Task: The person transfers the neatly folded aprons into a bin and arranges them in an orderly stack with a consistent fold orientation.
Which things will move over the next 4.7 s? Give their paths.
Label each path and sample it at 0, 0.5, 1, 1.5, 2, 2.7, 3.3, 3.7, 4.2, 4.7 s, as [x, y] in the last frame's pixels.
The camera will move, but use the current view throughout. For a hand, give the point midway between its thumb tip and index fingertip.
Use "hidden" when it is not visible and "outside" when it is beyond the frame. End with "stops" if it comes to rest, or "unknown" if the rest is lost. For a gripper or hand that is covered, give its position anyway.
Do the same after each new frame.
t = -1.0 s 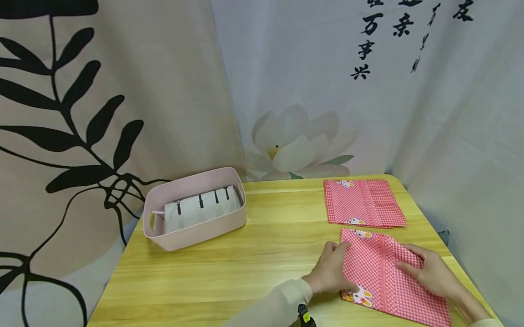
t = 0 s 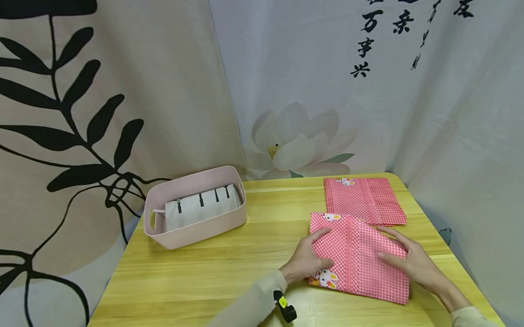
folded red checkered apron: [359, 256] [346, 248] [336, 242] [323, 227] [307, 215] [283, 203] [259, 197] [244, 197] [228, 196] [210, 196]
left hand: [328, 245] [315, 239] [305, 233] [292, 216] [275, 206] [250, 197] [224, 193] [210, 194] [192, 194] [173, 194]
right hand: [374, 238] [369, 234] [359, 233] [348, 219] [332, 207] [307, 194] [282, 186] [267, 184] [250, 182] [232, 182]

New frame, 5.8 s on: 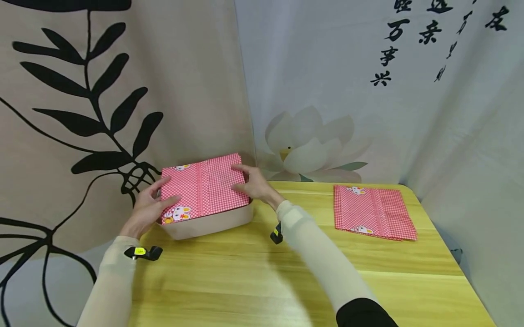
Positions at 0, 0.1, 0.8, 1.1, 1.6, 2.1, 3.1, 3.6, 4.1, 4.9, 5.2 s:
folded red checkered apron: [204, 188] [204, 187] [203, 192] [203, 193] [205, 197] stops
left hand: [170, 185] [170, 185] [170, 188] [170, 191] [173, 194] [184, 190] [206, 189] [227, 188] [248, 189] [287, 193] [302, 198]
right hand: [226, 175] [226, 175] [226, 178] [227, 179] [227, 179] [225, 179] [243, 189] [264, 193] [283, 195] [316, 202] [330, 204]

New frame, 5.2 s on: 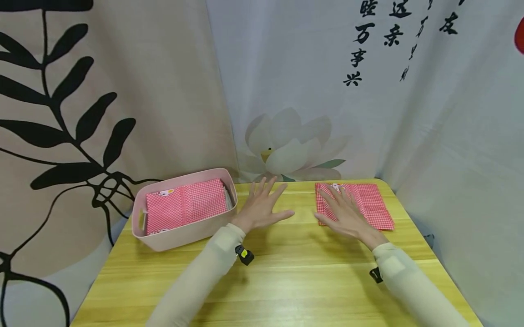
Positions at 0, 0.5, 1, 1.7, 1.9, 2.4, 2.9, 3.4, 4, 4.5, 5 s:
folded red checkered apron: [353, 206] [353, 206] [353, 206] [353, 206] [353, 206] [353, 206] [353, 206] [349, 207] [350, 211] [350, 215] [346, 216]
left hand: [285, 197] [304, 204] [318, 206] [329, 211] [327, 211] [328, 211] [326, 211] [327, 212] [327, 214] [326, 219] [318, 218]
right hand: [313, 201] [333, 206] [348, 204] [358, 201] [358, 200] [358, 200] [358, 201] [356, 202] [359, 202] stops

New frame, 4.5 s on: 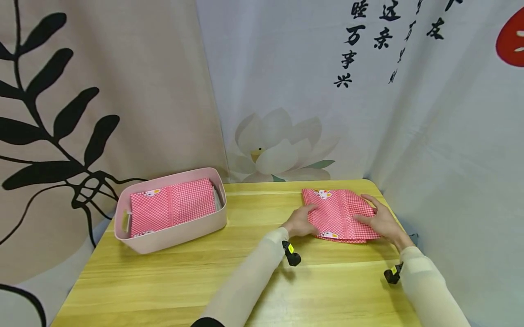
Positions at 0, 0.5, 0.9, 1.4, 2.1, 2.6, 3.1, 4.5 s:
folded red checkered apron: [339, 215] [335, 216] [328, 213] [319, 206] [302, 198] [278, 193] [255, 191] [189, 192]
left hand: [315, 219] [308, 218] [302, 215] [291, 208] [273, 202] [251, 200] [227, 200] [158, 202]
right hand: [352, 204] [348, 206] [341, 209] [333, 206] [317, 199] [296, 194] [274, 191] [210, 187]

